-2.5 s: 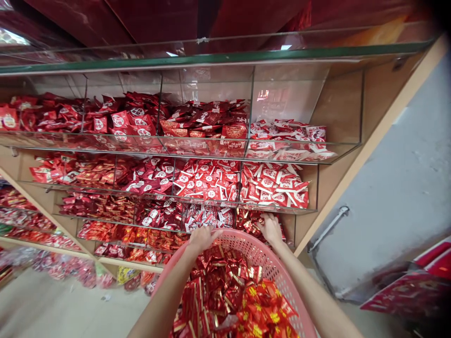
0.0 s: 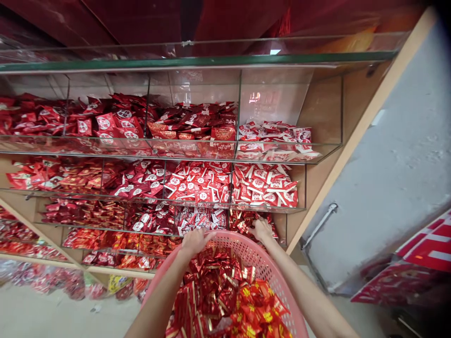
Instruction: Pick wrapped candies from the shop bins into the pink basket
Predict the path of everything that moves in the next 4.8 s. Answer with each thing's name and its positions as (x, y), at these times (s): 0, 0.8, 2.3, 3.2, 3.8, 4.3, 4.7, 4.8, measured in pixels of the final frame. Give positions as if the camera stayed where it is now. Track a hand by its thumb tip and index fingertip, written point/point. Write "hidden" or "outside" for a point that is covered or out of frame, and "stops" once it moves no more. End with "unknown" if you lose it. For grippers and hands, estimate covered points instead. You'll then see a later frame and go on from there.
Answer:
red and gold wrapped candy: hidden hidden hidden hidden (248, 224) (215, 264) hidden hidden
right hand: (249, 229)/(252, 228) (247, 229)/(250, 228) (226, 273)/(219, 272) (241, 232)/(245, 223) (249, 225)/(248, 222) (222, 258)/(219, 258) (208, 276)/(203, 269) (209, 266)/(207, 263)

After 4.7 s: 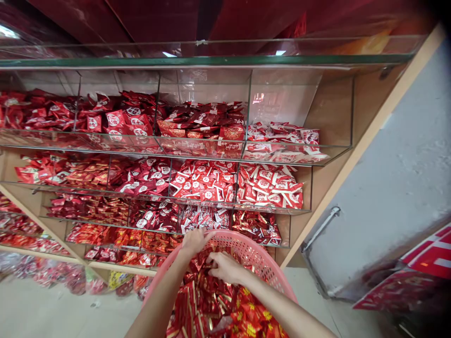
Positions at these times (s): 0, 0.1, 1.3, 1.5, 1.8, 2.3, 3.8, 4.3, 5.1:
right hand: (212, 274)/(207, 267) (213, 265)/(210, 261) (249, 218)/(246, 221) (251, 220)/(248, 217) (248, 220)/(246, 221) (236, 240)/(236, 240) (239, 220)/(242, 228) (235, 224)/(235, 219) (243, 229)/(239, 226)

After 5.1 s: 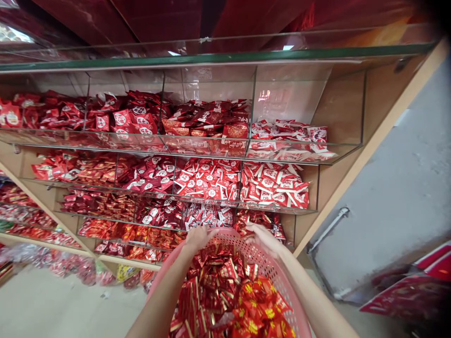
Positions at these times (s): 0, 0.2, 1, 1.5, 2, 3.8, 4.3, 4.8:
right hand: (246, 227)/(242, 224) (232, 246)/(227, 242) (199, 251)/(197, 242) (227, 222)/(230, 232) (250, 213)/(254, 220) (224, 236)/(236, 247) (245, 225)/(249, 231) (245, 229)/(248, 234)

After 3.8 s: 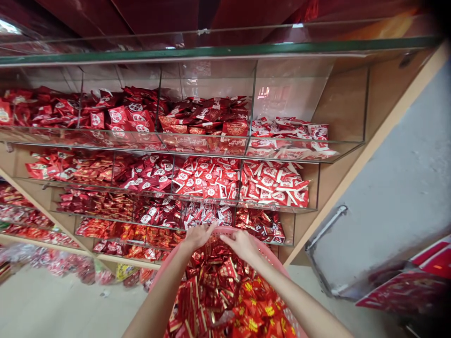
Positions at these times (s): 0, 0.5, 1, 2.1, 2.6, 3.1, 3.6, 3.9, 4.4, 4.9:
right hand: (223, 235)/(235, 246) (244, 224)/(248, 230) (245, 227)/(247, 233) (256, 224)/(257, 228) (232, 253)/(234, 255) (219, 276)/(220, 277) (217, 279)/(218, 273) (242, 226)/(240, 231) (250, 230)/(242, 216) (248, 225)/(245, 223)

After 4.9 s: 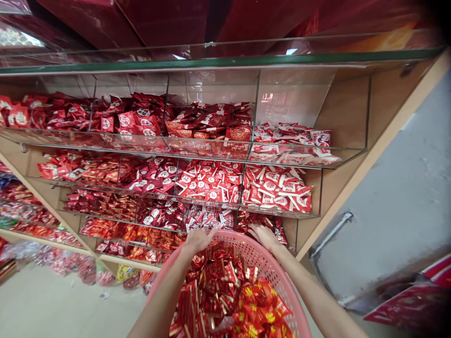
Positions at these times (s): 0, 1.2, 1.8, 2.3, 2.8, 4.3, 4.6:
right hand: (250, 230)/(247, 228) (213, 238)/(219, 249) (246, 228)/(242, 222) (245, 233)/(241, 224) (254, 220)/(255, 226) (228, 256)/(230, 240) (238, 233)/(242, 229)

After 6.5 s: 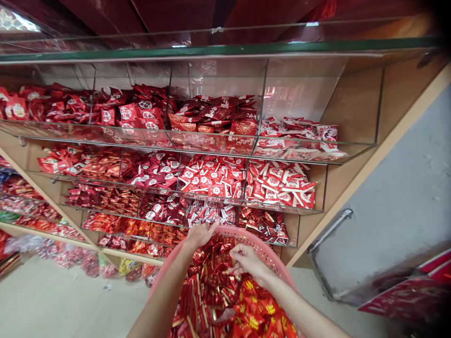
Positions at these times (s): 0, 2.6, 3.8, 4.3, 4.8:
right hand: (228, 251)/(234, 255) (236, 240)/(239, 245) (215, 273)/(211, 276) (251, 219)/(247, 217) (239, 227)/(238, 220)

